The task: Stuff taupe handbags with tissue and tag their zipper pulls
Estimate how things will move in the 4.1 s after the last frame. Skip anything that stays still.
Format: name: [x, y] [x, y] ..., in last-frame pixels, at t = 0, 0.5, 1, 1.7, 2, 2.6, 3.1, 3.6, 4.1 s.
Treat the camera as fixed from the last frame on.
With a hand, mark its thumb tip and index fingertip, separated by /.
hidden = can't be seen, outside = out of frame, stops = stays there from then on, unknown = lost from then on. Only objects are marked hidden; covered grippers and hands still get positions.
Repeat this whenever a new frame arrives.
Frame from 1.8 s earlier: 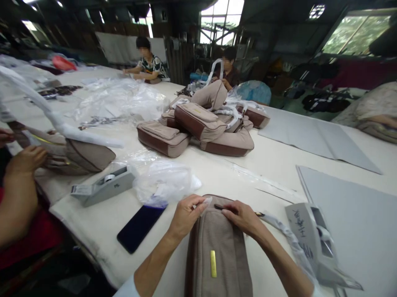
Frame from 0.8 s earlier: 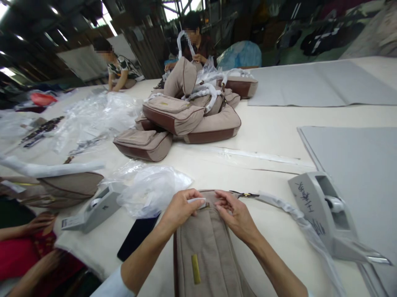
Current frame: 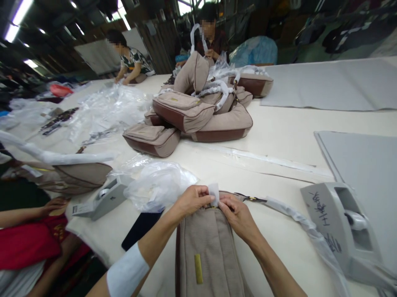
taupe handbag with gold plate: [208, 254] [197, 254] [188, 256] [208, 250] [215, 277] outside outside outside outside
small white tissue tag: [213, 195] [197, 193] [191, 195] [184, 189] [178, 226] [171, 251] [162, 262] [164, 262] [168, 261]
left hand: [215, 198]/[213, 202] [199, 194]/[199, 198] [194, 198]/[193, 199] [190, 188]/[190, 192] [182, 230]/[184, 228] [172, 252]/[175, 254] [162, 259]/[168, 265] [164, 258]/[169, 265] [167, 258]/[172, 262]
right hand: [219, 202]/[217, 210] [205, 197]/[206, 202] [196, 200]/[197, 204] [212, 208]/[201, 200] [212, 251]/[191, 260] [190, 269]/[194, 274] [187, 270]/[190, 281] stops

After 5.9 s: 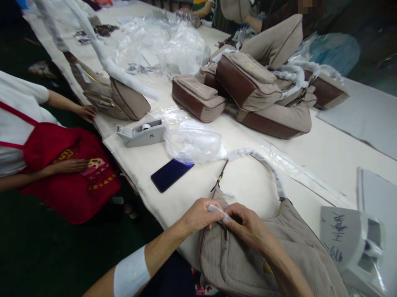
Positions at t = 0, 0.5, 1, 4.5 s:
taupe handbag with gold plate: [261, 256] [260, 256] [262, 257] [282, 269]
small white tissue tag: [218, 212] [216, 214] [216, 218] [232, 241]
left hand: [223, 215]/[222, 219] [221, 218]/[220, 221] [219, 220]/[220, 220] [222, 242]/[227, 243]
right hand: [225, 216]/[226, 221] [223, 217]/[227, 225] [224, 220]/[225, 227] [264, 250]/[266, 265]

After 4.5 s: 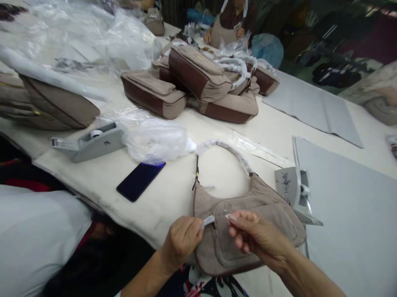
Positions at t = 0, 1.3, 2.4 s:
taupe handbag with gold plate: [248, 227] [238, 221] [239, 224]
piece of clear tape: [227, 214] [208, 230] hidden
left hand: [200, 225]/[204, 225] [202, 230]/[204, 236] [202, 220]/[198, 230]
right hand: [230, 217]/[235, 229] [210, 237]/[213, 229] [205, 228]/[206, 227]

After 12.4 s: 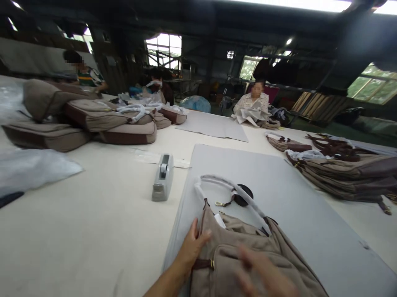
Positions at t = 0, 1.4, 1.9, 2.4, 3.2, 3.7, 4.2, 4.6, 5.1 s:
unstuffed taupe handbag with gold zippers: [248, 260] outside outside outside outside outside [36, 281] [39, 265] [50, 263]
coiled dark brown strap: [243, 195] [207, 231] [177, 250] [102, 188] stops
large grey tissue paper sheet: [292, 210] [292, 210] [292, 210] [292, 210] [292, 210] [292, 210] [292, 210] [292, 210] [264, 231]
left hand: [206, 227]/[196, 219] outside outside outside [5, 267]/[13, 268] outside [33, 231]/[34, 234] [65, 221]/[65, 220] [105, 240]/[114, 227]
right hand: [245, 262]/[241, 248] [216, 247]/[213, 235] [179, 273]/[183, 257] [124, 231]/[121, 224] [61, 230]/[54, 234] unknown

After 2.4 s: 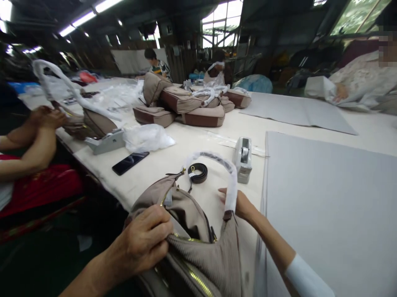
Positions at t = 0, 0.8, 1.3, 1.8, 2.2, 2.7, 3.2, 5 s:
unstuffed taupe handbag with gold zippers: [189, 243] [188, 223] [187, 221] [191, 211] [183, 201] [188, 202] stops
large grey tissue paper sheet: [335, 210] [335, 210] [335, 210] [335, 210] [335, 210] outside outside [355, 267]
left hand: [167, 229]/[175, 235] [183, 196]/[189, 199] [183, 199]/[188, 202] [186, 178]/[188, 180] [193, 177]/[192, 176] [234, 202]/[239, 194] [293, 263]/[298, 262] [280, 234]/[266, 227]
right hand: [223, 198]/[218, 191] [189, 182]/[186, 184] unknown

